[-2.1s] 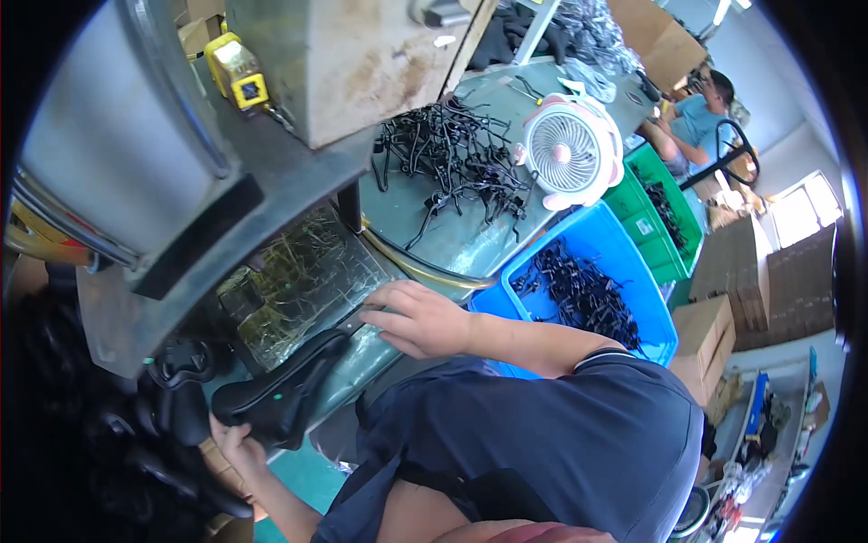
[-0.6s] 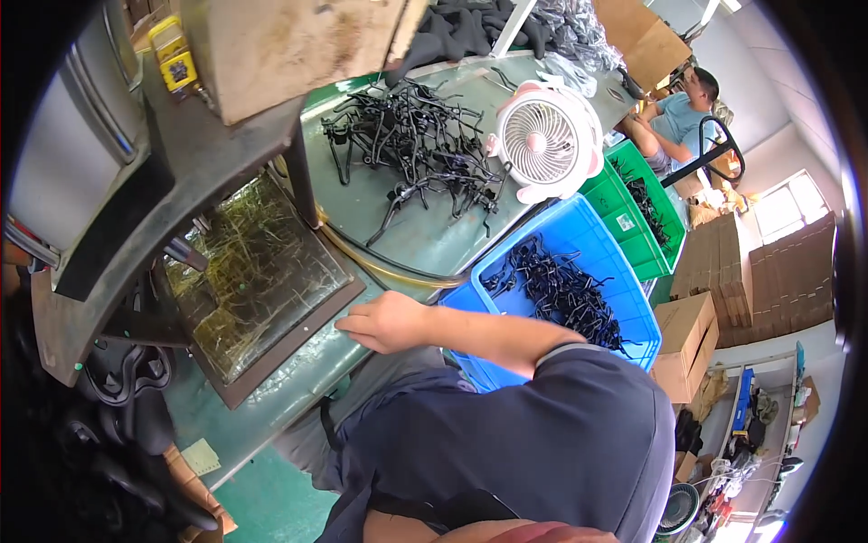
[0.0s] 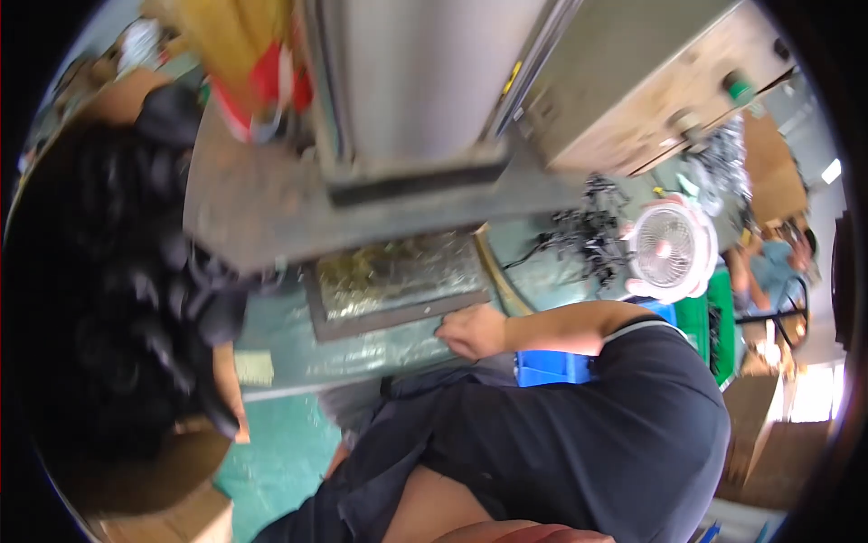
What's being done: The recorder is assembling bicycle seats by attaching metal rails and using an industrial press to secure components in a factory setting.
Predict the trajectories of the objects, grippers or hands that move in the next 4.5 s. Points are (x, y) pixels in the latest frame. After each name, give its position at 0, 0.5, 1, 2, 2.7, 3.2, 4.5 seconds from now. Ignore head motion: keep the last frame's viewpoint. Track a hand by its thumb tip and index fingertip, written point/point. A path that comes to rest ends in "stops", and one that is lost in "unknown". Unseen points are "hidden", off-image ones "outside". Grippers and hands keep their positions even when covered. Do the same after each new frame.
black bicycle seat with green sticker: (217, 265) (217, 265) (217, 265) (217, 265) (198, 279) (286, 373) (422, 348)
black metal seat rail: hidden hidden hidden hidden hidden (565, 272) (463, 356)
left hand: (335, 376)/(326, 376) (335, 425)/(333, 406) unknown
right hand: (450, 345)/(442, 337) (507, 325)/(504, 316) (736, 343)/(728, 250) (750, 382)/(736, 287) (537, 254)/(538, 257) (581, 279)/(580, 253) (481, 373)/(457, 332)

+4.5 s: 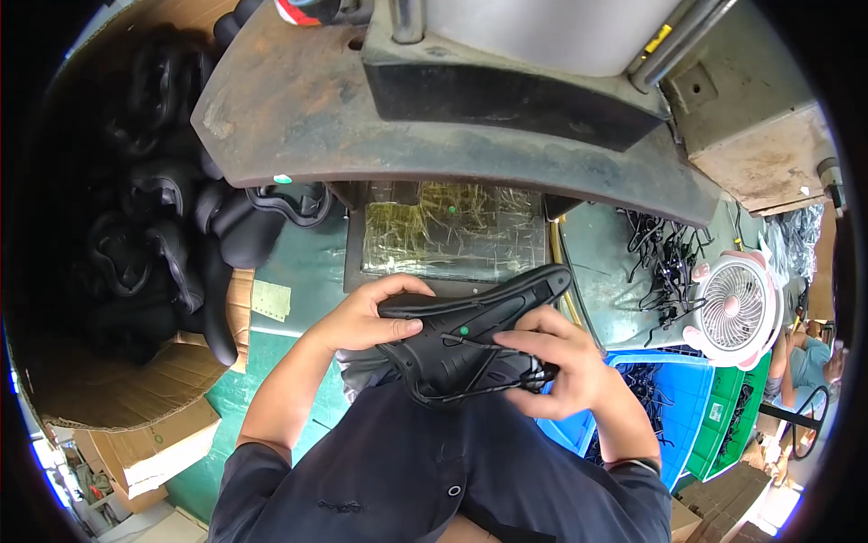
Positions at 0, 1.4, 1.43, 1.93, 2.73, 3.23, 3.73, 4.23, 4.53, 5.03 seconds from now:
black bicycle seat with green sticker: (458, 335) (443, 310) (452, 300) (457, 255) (461, 230) (598, 301) hidden hidden hidden hidden
black metal seat rail: (502, 364) (472, 290) (480, 278) (473, 240) (464, 195) (582, 256) hidden hidden hidden hidden
black bicycle seat with green sticker: hidden hidden hidden hidden hidden hidden hidden (252, 189) (255, 185) (264, 274)
black metal seat rail: hidden hidden hidden hidden hidden hidden hidden hidden (596, 289) (622, 279)
left hand: (421, 329)/(430, 297) (418, 299)/(419, 274) (413, 288)/(414, 266) (447, 225)/(432, 229) (444, 222)/(428, 191) (470, 286)/(485, 258) (379, 262)/(379, 251) (273, 179)/(244, 191) (276, 173)/(243, 158) (239, 305)/(222, 305)
right hand: (514, 389)/(506, 335) (480, 325)/(485, 256) (480, 311)/(500, 243) (472, 237)/(480, 203) (472, 219)/(504, 185) (560, 282)/(583, 259) (624, 169)/(639, 156) (674, 248)/(672, 230) (619, 302)/(630, 280) (610, 290)/(623, 265)

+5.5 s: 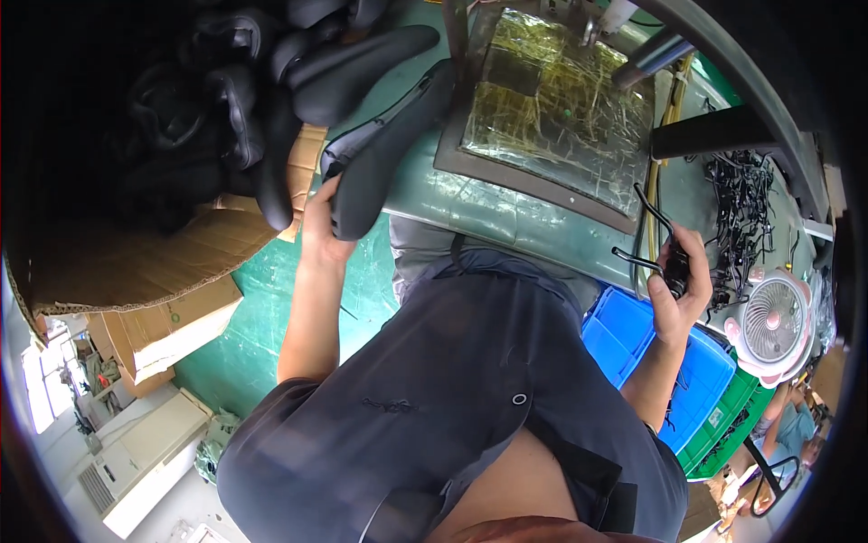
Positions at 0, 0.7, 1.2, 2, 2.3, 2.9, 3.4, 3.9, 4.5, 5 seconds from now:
black bicycle seat with green sticker: (384, 152) (514, 236) (543, 243) (541, 260) (552, 209) (573, 105) (570, 129) (739, 221) hidden hidden
black metal seat rail: (665, 255) (600, 267) (578, 269) (548, 292) (586, 193) (594, 78) (587, 98) hidden hidden hidden
black bicycle seat: (355, 71) (355, 71) (355, 71) (355, 71) (355, 71) (355, 71) (355, 71) (355, 71) (355, 71) (374, 55)
left hand: (337, 175)/(353, 162) (474, 217)/(472, 164) (510, 216)/(521, 189) (521, 249)/(545, 224) (509, 177)/(518, 155) (567, 104)/(549, 102) (550, 121)/(536, 84) (567, 170)/(577, 157) (408, 108)/(405, 91) (379, 76)/(369, 33)
right hand: (642, 280)/(668, 227) (580, 291)/(605, 229) (572, 295)/(581, 239) (557, 313)/(543, 275) (582, 235)/(608, 165) (583, 116)/(602, 95) (596, 136)/(617, 115) (682, 218)/(693, 210) (688, 146)/(691, 138) (770, 243)/(766, 233)

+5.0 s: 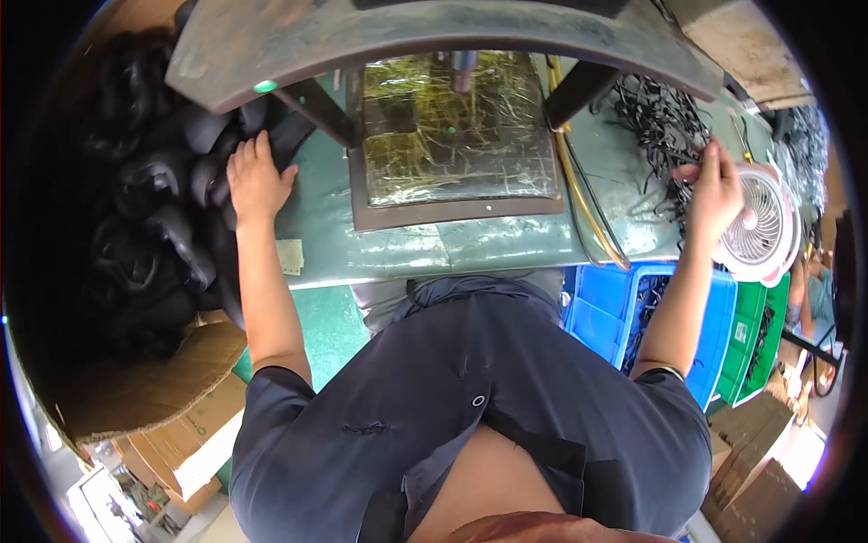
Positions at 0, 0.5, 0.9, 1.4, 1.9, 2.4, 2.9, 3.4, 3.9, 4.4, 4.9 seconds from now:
black bicycle seat: (275, 147) (339, 206) (404, 237) (461, 258) (459, 272) (462, 285) (453, 167) (451, 126) (460, 134) (632, 180) hidden
black metal seat rail: hidden (607, 201) (642, 209) (505, 282) (482, 302) (478, 307) (461, 120) (456, 79) (459, 99) (599, 145) hidden
left hand: (287, 164)/(263, 130) (321, 198)/(346, 159) (380, 217)/(370, 187) (423, 249)/(429, 220) (427, 258)/(440, 237) (438, 269)/(452, 243) (410, 162)/(411, 152) (447, 125)/(430, 130) (446, 133)/(417, 109) (455, 187)/(462, 166) (283, 145)/(268, 135)
right hand: (707, 147)/(700, 139) (604, 216)/(624, 177) (624, 217)/(639, 192) (503, 303)/(489, 253) (486, 320)/(461, 284) (483, 323)/(453, 291) (469, 176)/(491, 135) (468, 129)/(477, 98) (466, 127)/(499, 95) (564, 195)/(590, 159) (654, 53)/(661, 42)

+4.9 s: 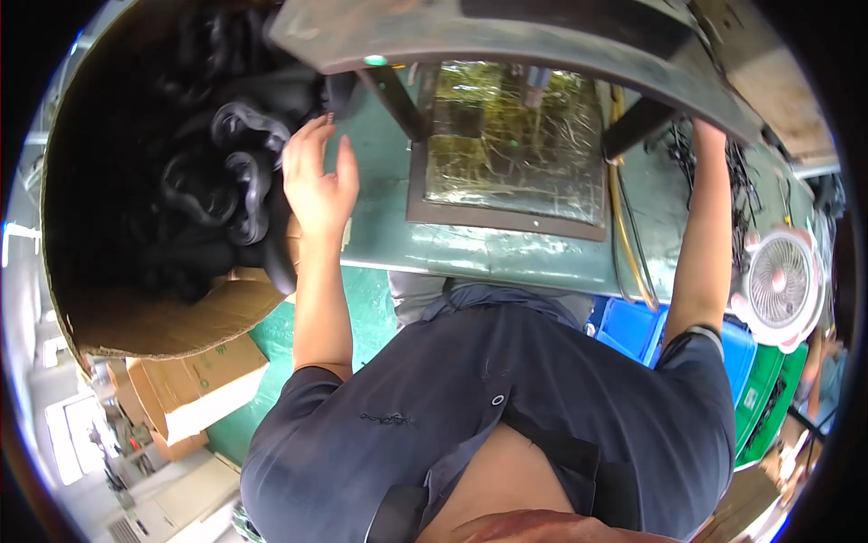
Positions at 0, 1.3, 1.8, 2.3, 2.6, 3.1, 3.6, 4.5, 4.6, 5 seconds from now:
black bicycle seat: hidden (282, 219) (431, 225) (461, 247) (491, 268) (495, 281) (499, 288) (494, 150) (492, 146) (499, 131)
black metal seat rail: hidden (648, 213) (647, 208) (555, 260) (533, 284) (516, 310) (513, 315) (497, 120) (498, 116) (505, 95)
left hand: (342, 139)/(329, 127) (223, 259)/(213, 236) (390, 281)/(403, 255) (433, 239)/(418, 225) (455, 257)/(465, 231) (467, 265)/(489, 248) (480, 272)/(497, 251) (491, 156)/(476, 164) (488, 155)/(474, 164) (490, 138)/(476, 139)
right hand: (690, 85)/(697, 74) (648, 226)/(664, 191) (634, 213)/(653, 192) (550, 283)/(549, 229) (537, 306)/(519, 255) (521, 325)/(492, 292) (523, 328)/(494, 298) (517, 167)/(524, 136) (516, 163)/(522, 134) (509, 141)/(523, 114)

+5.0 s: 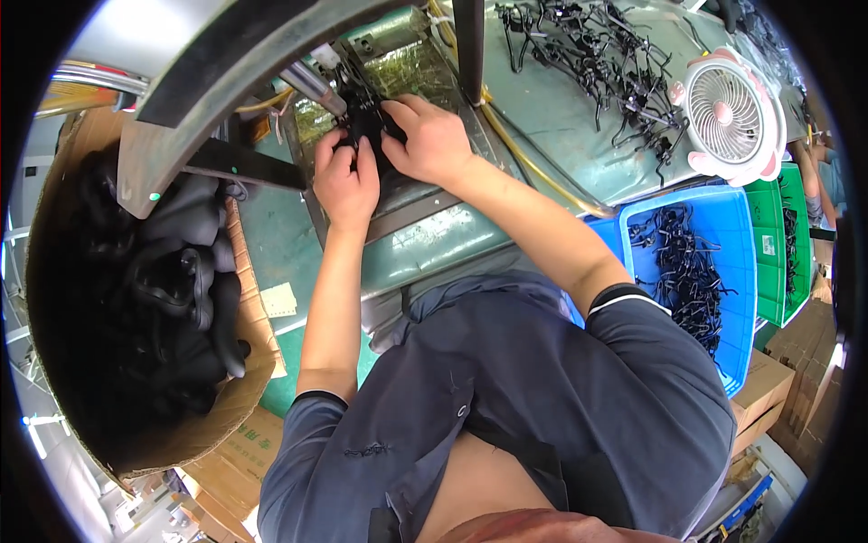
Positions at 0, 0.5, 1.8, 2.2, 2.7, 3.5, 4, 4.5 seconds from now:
black metal seat rail: (361, 98) (359, 122) hidden hidden hidden hidden hidden hidden
black bicycle seat: hidden hidden (213, 211) (201, 201) (259, 270) (330, 280) (394, 300) (402, 297)
black metal seat rail: hidden hidden hidden (568, 134) (583, 133) (429, 267) (429, 303) (428, 306)
left hand: (367, 143)/(356, 151) (361, 166)/(336, 146) (227, 212)/(203, 212) (213, 214)/(188, 205) (249, 308)/(237, 304) (307, 307)/(303, 278) (355, 306)/(374, 271) (364, 295)/(376, 264)
right hand: (384, 137)/(384, 105) (384, 141)/(399, 105) (536, 68)/(531, 61) (569, 115)/(564, 112) (569, 145)/(584, 119) (447, 289)/(399, 242) (453, 319)/(402, 289) (455, 323)/(402, 302)

